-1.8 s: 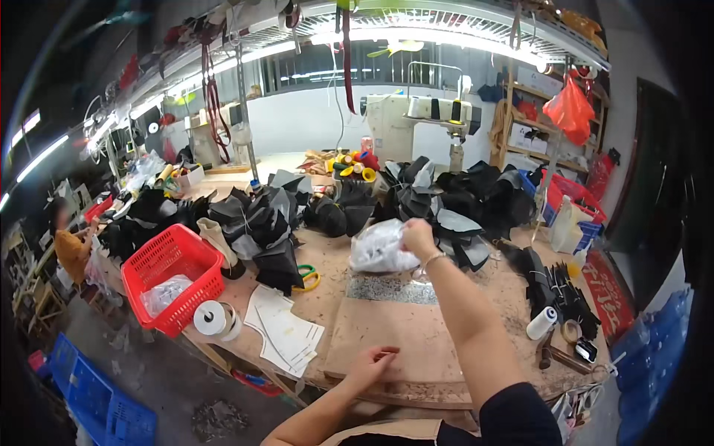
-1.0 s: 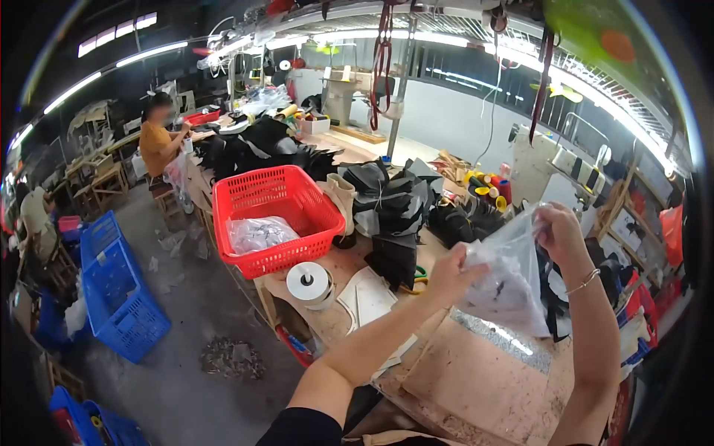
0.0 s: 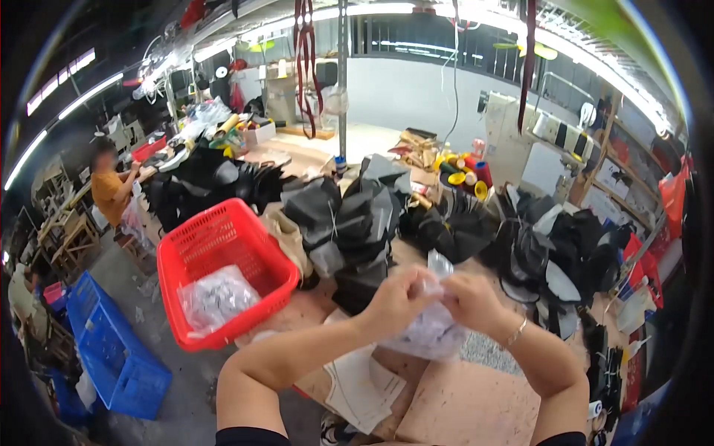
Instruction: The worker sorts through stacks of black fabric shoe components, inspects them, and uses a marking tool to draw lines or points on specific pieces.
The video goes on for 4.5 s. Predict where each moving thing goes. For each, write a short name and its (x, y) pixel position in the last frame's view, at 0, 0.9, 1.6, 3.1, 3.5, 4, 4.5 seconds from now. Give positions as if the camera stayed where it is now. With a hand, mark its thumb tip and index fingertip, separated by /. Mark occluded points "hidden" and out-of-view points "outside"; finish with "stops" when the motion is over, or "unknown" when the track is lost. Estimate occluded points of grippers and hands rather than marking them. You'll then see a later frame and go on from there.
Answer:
clear plastic bag of white labels: (428, 318) (352, 130) (357, 170) (485, 298) (489, 311) (454, 163) (396, 155)
tied bundle of tan pieces: (419, 178) (419, 178) (419, 178) (395, 139) (393, 144) (393, 144) hidden
tied bundle of black pieces with grey paper: (422, 225) (422, 225) (422, 225) (422, 225) (441, 195) (387, 153) (361, 149)
navy thread spool with yellow base: hidden hidden hidden (393, 181) (393, 181) (393, 181) (400, 216)
left hand: (436, 297)/(433, 281) (250, 357)/(247, 328) (229, 308)/(228, 290) (396, 149)/(386, 149) (415, 195)/(423, 167) (382, 179)/(387, 156) (394, 243)/(400, 227)
right hand: (438, 301)/(442, 293) (364, 82)/(364, 82) (368, 125)/(374, 131) (519, 277)/(521, 286) (533, 290)/(533, 297) (483, 125)/(493, 127) (401, 130)/(407, 128)

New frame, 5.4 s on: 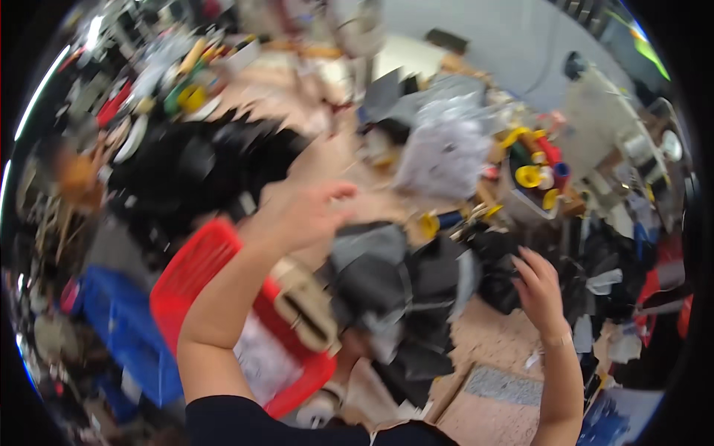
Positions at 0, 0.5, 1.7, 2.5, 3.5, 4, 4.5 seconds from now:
clear plastic bag of white labels: (263, 359) (246, 360) (239, 234) (401, 168) stops
left hand: (348, 215)/(351, 191) (267, 399)/(260, 355) (205, 137)/(202, 148) (464, 299)/(474, 291) (269, 409)/(290, 408) outside/(338, 439) (358, 439)/(357, 438)
right hand: (520, 282)/(519, 259) (441, 411)/(436, 407) (449, 434)/(450, 432) outside outside/(445, 443) outside/(453, 445) outside/(453, 445)

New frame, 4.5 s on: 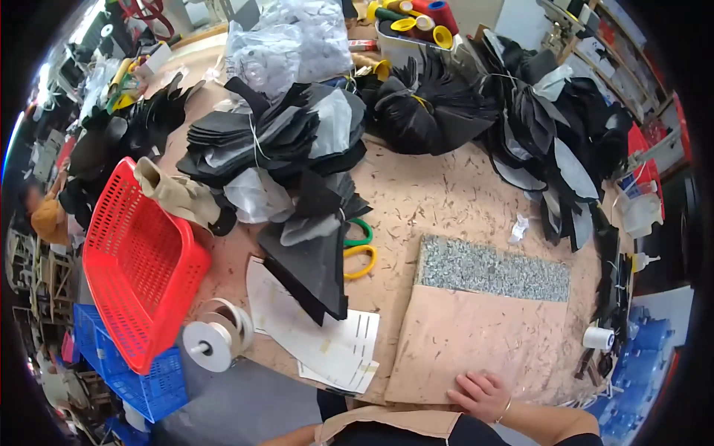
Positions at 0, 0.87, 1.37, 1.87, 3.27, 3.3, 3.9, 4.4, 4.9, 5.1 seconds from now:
stack of black shoe pieces: hidden hidden hidden hidden (465, 342) (469, 339) (446, 246) (460, 259) stops
thin stack of black shoe pieces: hidden hidden hidden hidden hidden hidden (557, 153) (538, 342) (519, 402) (511, 405)
translucent grey paper sheet: hidden hidden hidden hidden (465, 339) (470, 336) (446, 238) (460, 251) stops
left hand: (340, 414)/(342, 414) (301, 373)/(298, 363) (336, 375)/(327, 365) (463, 388)/(470, 375) (454, 335)/(452, 312) (453, 334)/(448, 311) (432, 252)/(431, 230) (535, 355)/(543, 335) (505, 401)/(514, 393) (491, 402)/(501, 387)
right hand: (454, 411)/(452, 391) (448, 406)/(454, 394) outside unknown

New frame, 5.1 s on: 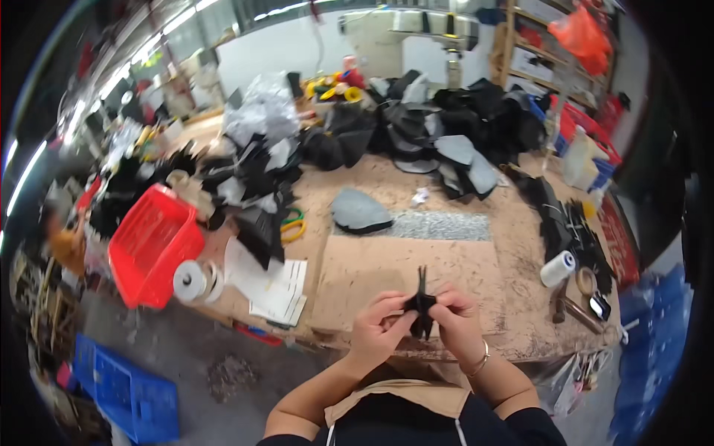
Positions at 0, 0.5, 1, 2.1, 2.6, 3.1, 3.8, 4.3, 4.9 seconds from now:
stack of black shoe pieces: (360, 213) (360, 213) (360, 213) (371, 216) (378, 265) (386, 275) (374, 276) (372, 282) (369, 274)
thin stack of black shoe pieces: (424, 303) (433, 301) (470, 281) (475, 280) stops
thin stack of black shoe pieces: hidden (420, 303) (352, 281) (329, 284) stops
translucent grey paper sheet: (360, 207) (360, 207) (360, 207) (370, 214) (378, 268) (387, 278) (373, 279) stops
left hand: (415, 320)/(418, 299) (406, 309)/(404, 295) (328, 247)/(315, 230) (361, 218)/(358, 205) (375, 288)/(357, 262) (381, 297)/(367, 275) (366, 292)/(351, 273) (363, 304)/(350, 284) (369, 292)/(357, 277)
right hand: (428, 311)/(432, 308) (434, 303)/(440, 296) (498, 274)/(512, 257) (450, 301)/(453, 294) (417, 265)/(420, 269) (421, 273)/(421, 280) (412, 281)/(416, 284) (411, 281)/(412, 287) (405, 295)/(409, 295)

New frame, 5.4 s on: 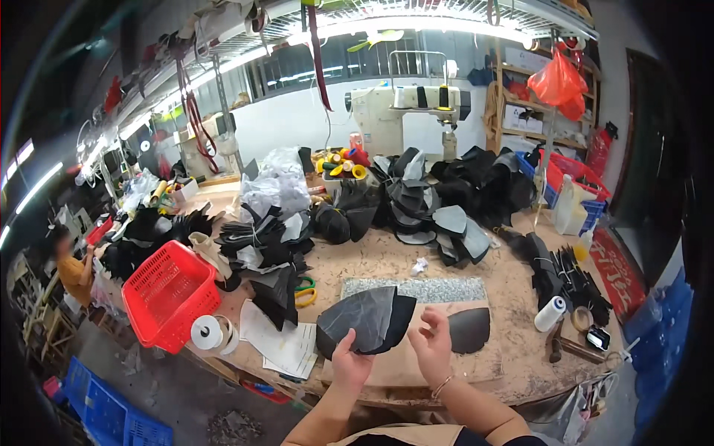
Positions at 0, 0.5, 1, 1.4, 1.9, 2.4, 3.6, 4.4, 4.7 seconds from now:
stack of black shoe pieces: (370, 320) (387, 307) (376, 316) (371, 320) (388, 302) (345, 324) (353, 329) (367, 335) (341, 339)
translucent grey paper sheet: (359, 318) (363, 307) (359, 318) (316, 336) (220, 408) (220, 408) hidden hidden hidden
translucent grey paper sheet: hidden hidden hidden hidden hidden (352, 312) (363, 334) (386, 330) (364, 347)
left hand: (351, 329)/(355, 317) (387, 332)/(361, 311) (351, 330)/(347, 326) (302, 333)/(301, 336) (253, 364)/(222, 352) (366, 341)/(334, 313) (359, 352)/(344, 322) (352, 347)/(351, 338) (316, 348)/(319, 338)
right hand: (406, 332)/(414, 316) (388, 319)/(398, 306) (380, 330)/(387, 313) (383, 329)/(392, 309) (398, 299)/(405, 287) (358, 341)/(353, 323) (363, 337)/(365, 336) (364, 352)/(371, 348) (347, 368)/(354, 363)

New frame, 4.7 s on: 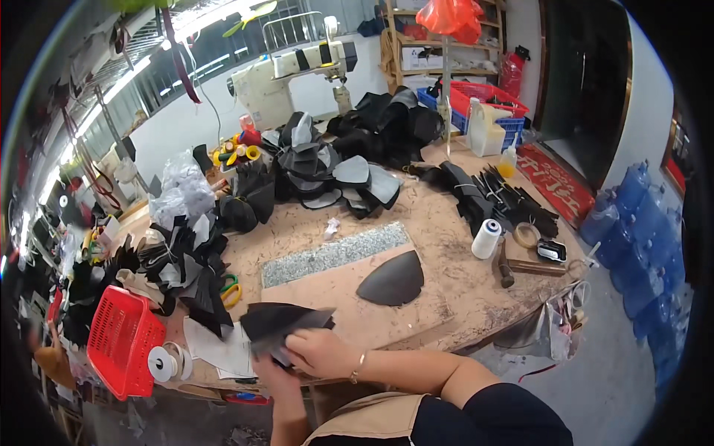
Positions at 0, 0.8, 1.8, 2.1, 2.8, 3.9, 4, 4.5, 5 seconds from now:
stack of black shoe pieces: (279, 326) (304, 308) (303, 312) (303, 313) (307, 309) (232, 347) (252, 334) (270, 317) (275, 327)
stack of black shoe pieces: hidden hidden hidden hidden hidden (441, 261) (443, 262) (411, 304) (391, 316)
translucent grey paper sheet: (296, 330) (258, 423) (258, 423) (258, 423) (258, 423) hidden hidden hidden hidden
left hand: (258, 343)/(259, 331) (296, 333)/(288, 307) (314, 338)/(294, 311) (308, 340)/(292, 313) (310, 337)/(297, 313) (214, 358)/(217, 345) (231, 343)/(233, 330) (244, 322)/(250, 313) (261, 336)/(253, 325)
right hand: (288, 356)/(293, 349) (316, 336)/(309, 299) (315, 331)/(309, 310) (316, 330)/(308, 312) (316, 336)/(315, 315) (467, 266)/(465, 258) (470, 270)/(469, 264) (438, 291)/(428, 279) (420, 306)/(416, 292)

